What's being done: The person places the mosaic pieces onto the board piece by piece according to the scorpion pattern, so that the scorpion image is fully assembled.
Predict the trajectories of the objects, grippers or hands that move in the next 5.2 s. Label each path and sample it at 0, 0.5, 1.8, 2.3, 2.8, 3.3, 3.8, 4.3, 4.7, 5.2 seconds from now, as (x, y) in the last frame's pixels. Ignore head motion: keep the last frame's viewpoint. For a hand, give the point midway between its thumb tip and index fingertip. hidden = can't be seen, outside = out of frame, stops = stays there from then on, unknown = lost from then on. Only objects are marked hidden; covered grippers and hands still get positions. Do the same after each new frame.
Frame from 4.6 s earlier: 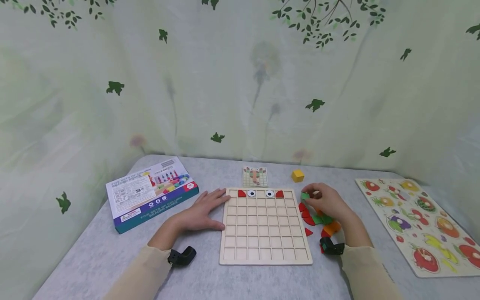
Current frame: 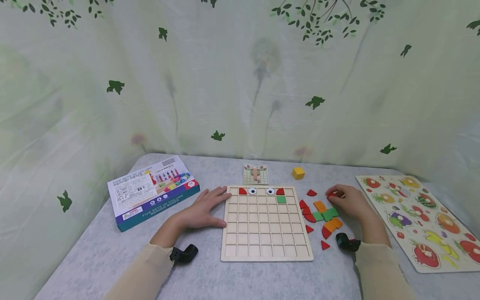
red quarter-circle mosaic piece: (330, 194) (325, 192) (298, 193) (293, 198) stops
right hand: (319, 197) (316, 190) (290, 192) (286, 196) (283, 196) (283, 197) (283, 195) (285, 193) (294, 189) (302, 191)

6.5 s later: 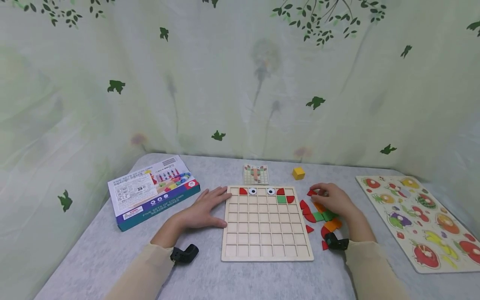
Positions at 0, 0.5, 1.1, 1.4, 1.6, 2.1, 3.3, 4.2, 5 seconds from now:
red quarter-circle mosaic piece: (312, 193) (312, 193) (308, 193) (307, 193) (306, 193) (303, 188) (277, 192) (271, 199) (272, 199)
right hand: (303, 193) (302, 194) (299, 193) (298, 194) (297, 193) (295, 187) (269, 191) (264, 197) (267, 195)

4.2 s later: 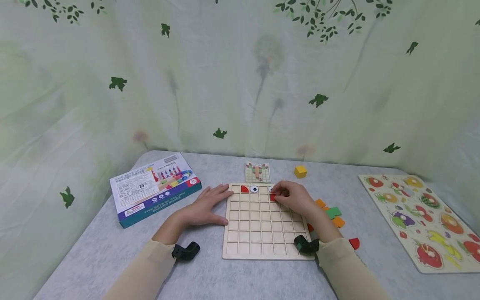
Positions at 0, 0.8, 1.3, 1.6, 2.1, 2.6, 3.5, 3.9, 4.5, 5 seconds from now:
orange square mosaic piece: (322, 204) (322, 204) (322, 204) (322, 204) (322, 204) (320, 204) (320, 199) (318, 187) (296, 182) (271, 191)
right hand: (265, 195) (269, 193) (286, 186) (298, 192) (305, 198) (309, 203) (311, 197) (311, 184) (290, 181) (264, 191)

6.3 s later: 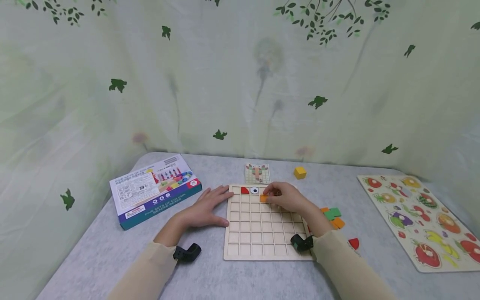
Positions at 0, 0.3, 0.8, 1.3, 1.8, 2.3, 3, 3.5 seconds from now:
right hand: (257, 197) (259, 197) (274, 191) (290, 192) (296, 198) (295, 202) stops

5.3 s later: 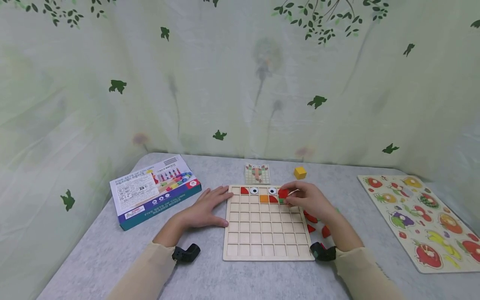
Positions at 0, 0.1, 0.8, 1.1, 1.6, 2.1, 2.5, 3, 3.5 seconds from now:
red quarter-circle mosaic piece: (283, 193) (281, 194) (266, 191) (261, 193) (256, 196) stops
right hand: (276, 194) (274, 195) (259, 191) (254, 193) (248, 198) (248, 199) (249, 199) (250, 197) (266, 193)

